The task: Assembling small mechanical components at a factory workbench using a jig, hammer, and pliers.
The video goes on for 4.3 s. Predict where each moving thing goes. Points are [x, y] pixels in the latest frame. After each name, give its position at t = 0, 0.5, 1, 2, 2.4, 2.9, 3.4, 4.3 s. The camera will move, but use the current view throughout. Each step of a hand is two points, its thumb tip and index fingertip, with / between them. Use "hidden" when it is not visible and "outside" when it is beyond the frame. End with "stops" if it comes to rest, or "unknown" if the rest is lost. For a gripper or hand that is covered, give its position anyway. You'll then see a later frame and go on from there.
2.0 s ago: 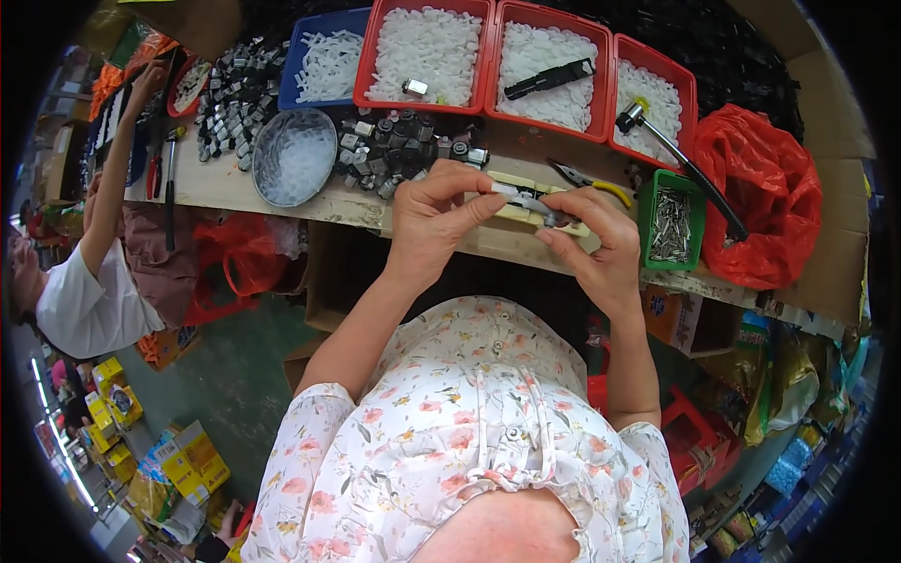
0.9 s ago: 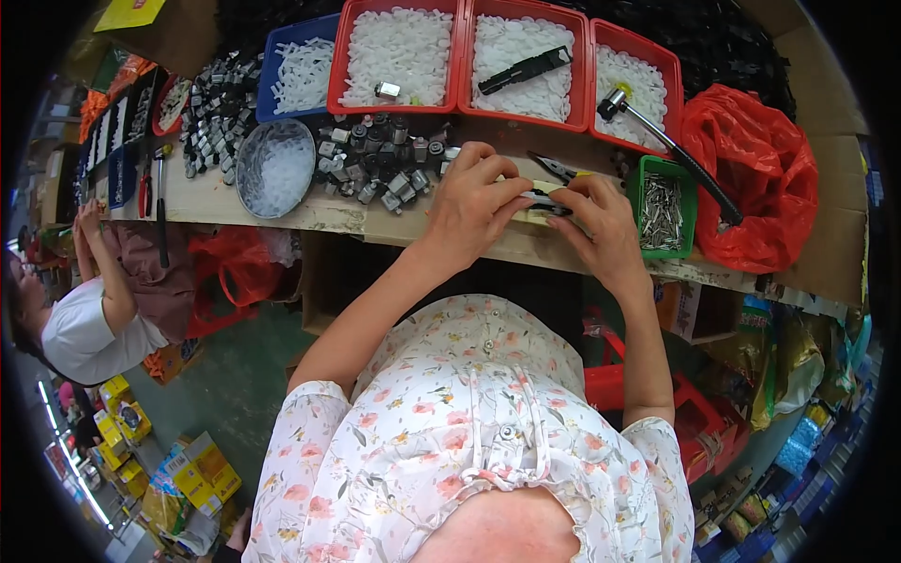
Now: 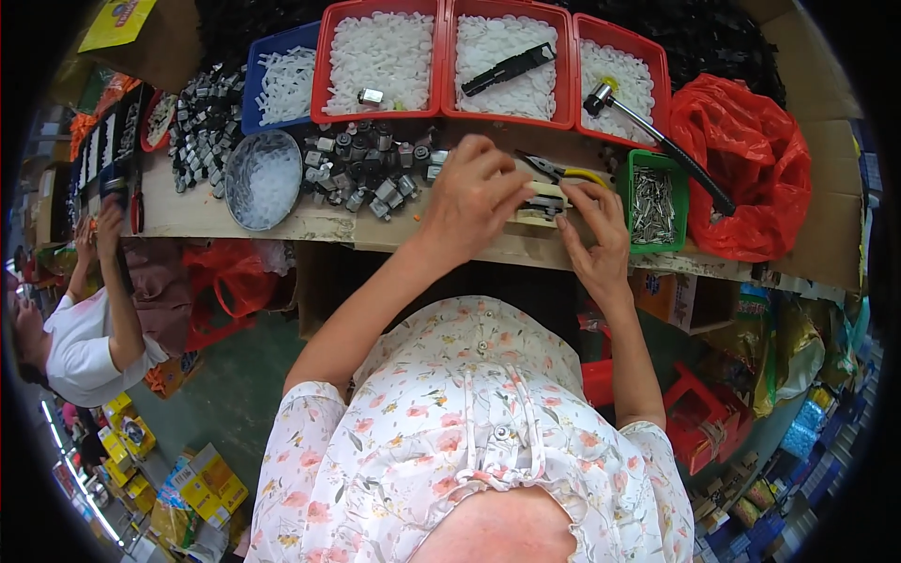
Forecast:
small hammer with black grip and yellow tip: [663, 142] [663, 142] [663, 142] [663, 142] [663, 142] [666, 139] [590, 243] [568, 208]
black plastic housing cover: [508, 70] [520, 59] [558, 131] [497, 194] [517, 195] [527, 198] [525, 193] [502, 189]
left hand: [519, 189]/[522, 173] [493, 73]/[495, 64] [548, 178]/[550, 157] [438, 187]/[441, 171] [496, 209]/[502, 191] [506, 214]/[514, 193] [507, 208]/[512, 195] [512, 249]/[517, 212]
right hand: [566, 218]/[563, 188] [582, 213]/[583, 193] [557, 164]/[572, 127] [524, 212]/[515, 183] [524, 210]/[518, 180] [641, 121]/[644, 109] [604, 228]/[606, 208] [540, 202]/[532, 167]

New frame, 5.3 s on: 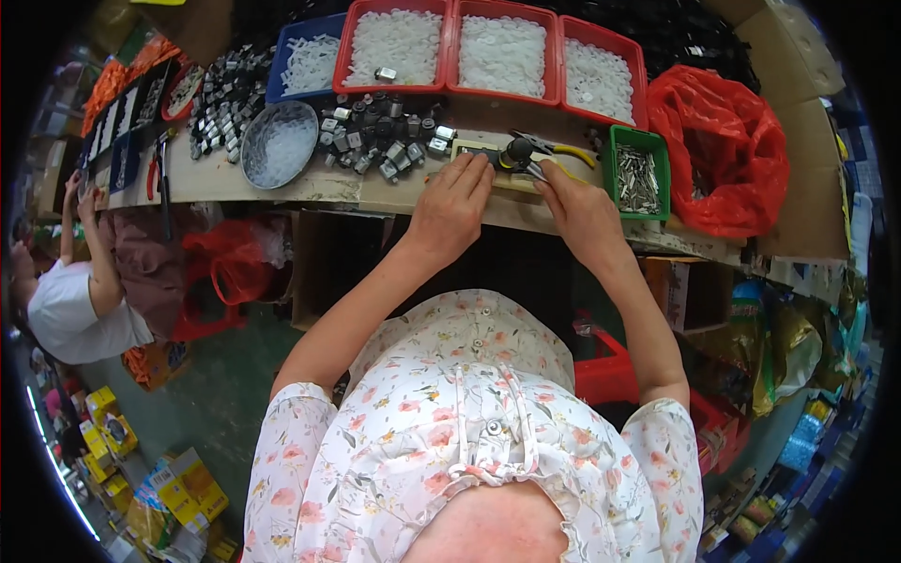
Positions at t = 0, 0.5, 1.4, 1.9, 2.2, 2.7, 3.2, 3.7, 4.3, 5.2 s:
small hammer with black grip and yellow tip: [558, 193] [629, 206] [640, 122] stops
yellow-handled pliers: [549, 149] [549, 149] [550, 153] [564, 174] [554, 199] [546, 226] [541, 210] [530, 223] [560, 156] [541, 118]
black plastic housing cover: [500, 162] [518, 169] [489, 141] [476, 163] [499, 180] [461, 248] [478, 197] [468, 210] hidden hidden
black housing base with motor and gears: hidden hidden [488, 148] [476, 168] [499, 184] [465, 253] [478, 203] [468, 214] hidden hidden
left hand: [480, 193]/[488, 168] [494, 188]/[505, 166] [502, 159]/[506, 124] [493, 168]/[489, 157] [517, 188]/[509, 176] [496, 207]/[501, 249] [485, 208]/[501, 208] [486, 225]/[481, 216] [423, 109]/[423, 100] [479, 28]/[479, 12]
right hand: [548, 190]/[546, 168] [601, 199]/[608, 176] [568, 178]/[572, 168] [586, 205]/[571, 186] [572, 225]/[562, 207] [559, 239]/[557, 229] [564, 241]/[554, 217] [546, 244]/[538, 227] [577, 187]/[573, 163] [554, 133]/[552, 100]

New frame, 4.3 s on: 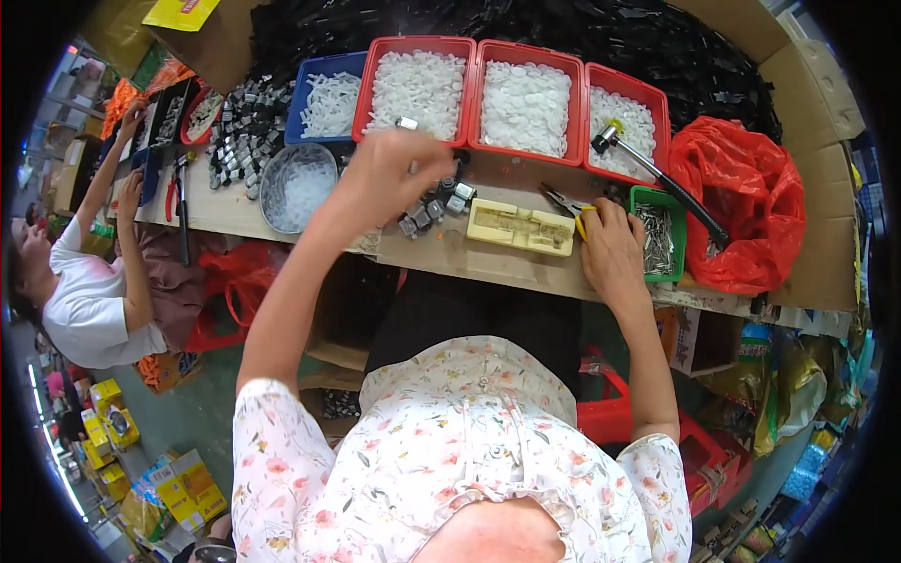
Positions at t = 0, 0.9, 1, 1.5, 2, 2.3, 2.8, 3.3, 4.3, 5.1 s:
yellow-handled pliers: [576, 213] [557, 190] stops
black plastic housing half: hidden [506, 63] [528, 149] [511, 211] [506, 220] [508, 223] [515, 223] [511, 221] [522, 223] [522, 223]
small silver motor: [407, 124] [407, 124] [407, 124] [407, 124] [404, 128] [406, 112] [490, 217] [485, 218] hidden [488, 216]
left hand: [439, 167]/[439, 156] [497, 82]/[497, 62] [520, 156]/[522, 139] [471, 212]/[467, 206] [396, 129]/[402, 116] [398, 119]/[405, 104] [480, 224]/[485, 208] [469, 229]/[475, 218] [483, 261]/[485, 214] [422, 125]/[421, 114]
right hand: [592, 240]/[588, 215] [570, 196]/[569, 160] [546, 193]/[547, 157] [546, 225]/[544, 206] [538, 222]/[536, 215] [543, 232]/[534, 223] [541, 230]/[532, 218] [536, 232]/[526, 217] [655, 231]/[658, 218] [652, 228]/[657, 224]

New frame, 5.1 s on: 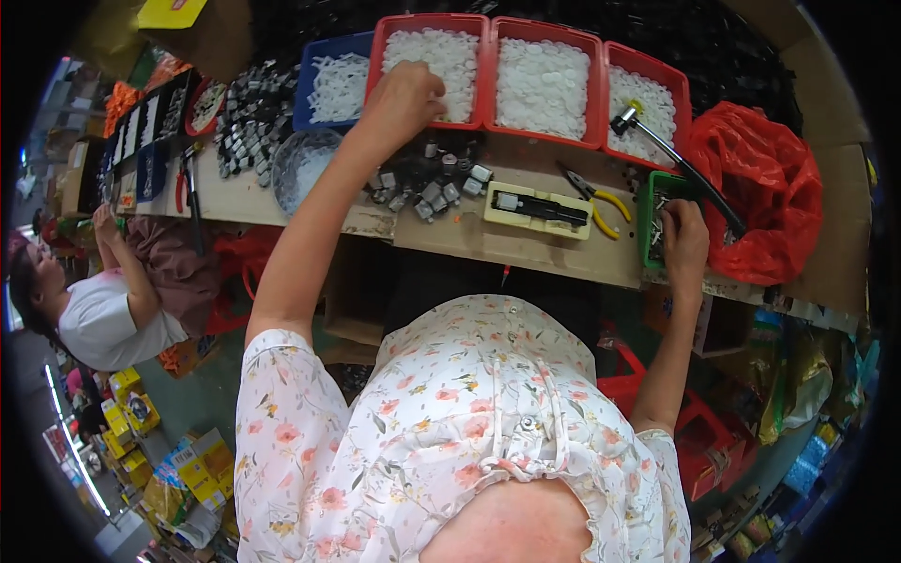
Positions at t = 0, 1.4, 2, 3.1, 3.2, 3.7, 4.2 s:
small white plastic gear: hidden hidden [441, 101] [523, 183] [525, 184] [523, 184] [528, 193]
thin metal axle pin: hidden [666, 214] [618, 184] [533, 185] [534, 186] [526, 188] [533, 190]
left hand: [432, 103]/[430, 91] [420, 107]/[418, 100] [435, 104]/[436, 95] [505, 177]/[509, 172] [506, 178]/[510, 174] [509, 182]/[510, 176] [522, 201]/[527, 182]
right hand: [667, 209]/[672, 205] [650, 197]/[657, 196] [622, 181]/[629, 181] [535, 179]/[539, 179] [538, 180]/[542, 180] [529, 188]/[537, 182] [534, 205]/[539, 196]

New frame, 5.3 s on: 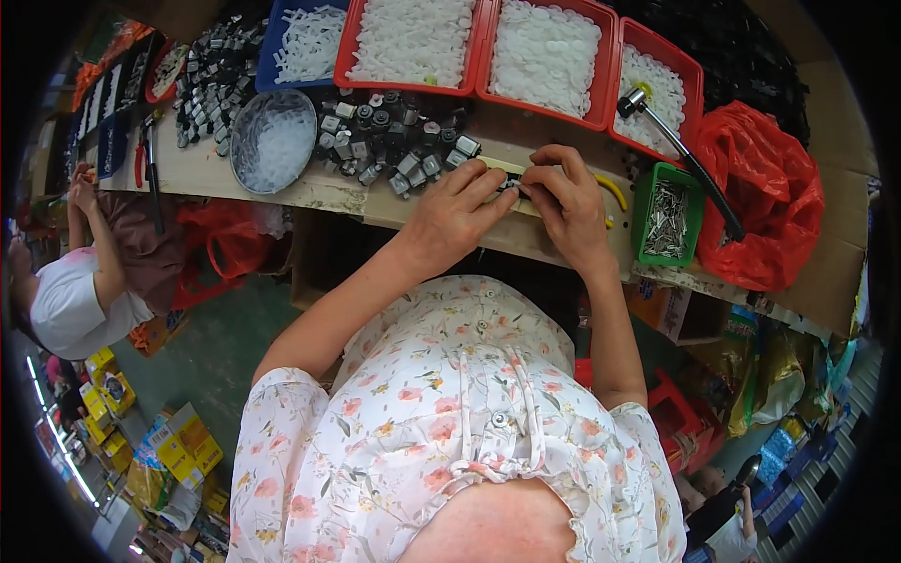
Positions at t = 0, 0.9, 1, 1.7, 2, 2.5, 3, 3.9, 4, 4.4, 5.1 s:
small white plastic gear: hidden hidden hidden hidden [580, 121] [592, 180] [580, 181] [521, 186] stops
thin metal axle pin: hidden hidden hidden hidden [666, 194] [600, 183] [584, 182] [525, 180] stops
left hand: [486, 214]/[509, 190] [507, 204]/[513, 185] [519, 160]/[523, 145] [552, 91]/[550, 85] [573, 119]/[571, 113] [584, 185]/[587, 172] [559, 186]/[573, 170] [500, 214]/[515, 195] [497, 218]/[515, 199] [496, 219]/[516, 197] [485, 220]/[515, 202]
right hand: [530, 189]/[531, 177] [664, 204]/[668, 192] [662, 204]/[667, 193] [663, 190]/[665, 184] [667, 198]/[670, 192] [601, 193]/[608, 181] [590, 190]/[597, 176] [533, 196]/[538, 187] [533, 197]/[536, 188] [535, 198]/[537, 190] [589, 197]/[595, 181]

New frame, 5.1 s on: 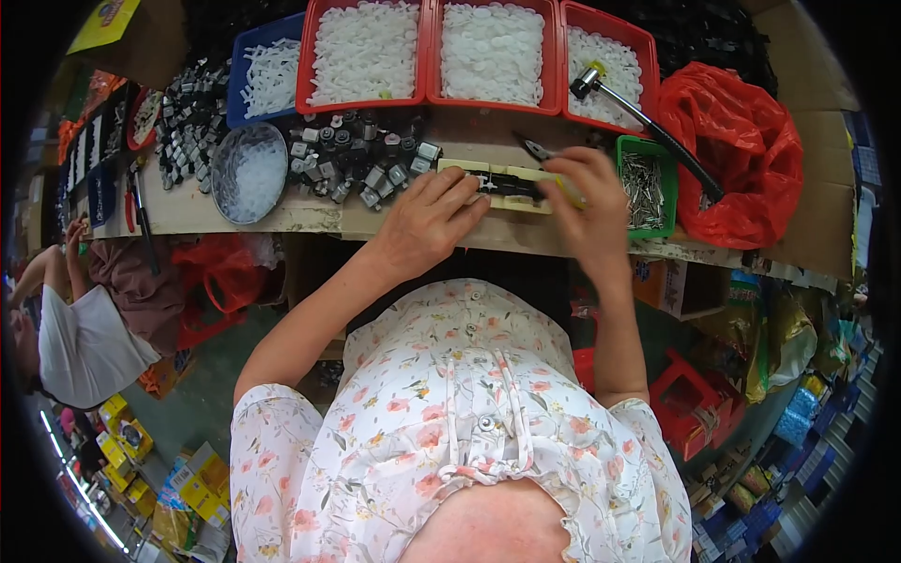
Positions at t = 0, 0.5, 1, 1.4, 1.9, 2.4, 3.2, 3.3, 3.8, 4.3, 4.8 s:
small white plastic gear: hidden hidden hidden [583, 114] [565, 174] [556, 179] [540, 187] [536, 186] hidden hidden hidden
thin metal axle pin: hidden hidden hidden hidden [577, 186] [572, 190] [563, 197] [559, 196] hidden hidden hidden
left hand: [458, 221]/[483, 199] [563, 130]/[569, 121] [559, 96]/[563, 95] [580, 111]/[575, 111] [557, 165]/[557, 170] [541, 170]/[540, 175] [526, 166]/[524, 177] [521, 165]/[520, 175] [526, 193]/[534, 165] [525, 198]/[533, 178] [537, 217]/[540, 185]
right hand: [555, 182]/[558, 165] [631, 190]/[633, 183] [623, 181]/[622, 179] [624, 172]/[628, 166] [582, 194]/[588, 184] [564, 198]/[568, 184] [565, 219]/[567, 198] [562, 219]/[563, 199] [551, 223]/[558, 207] [548, 226]/[559, 213] [553, 235]/[564, 223]

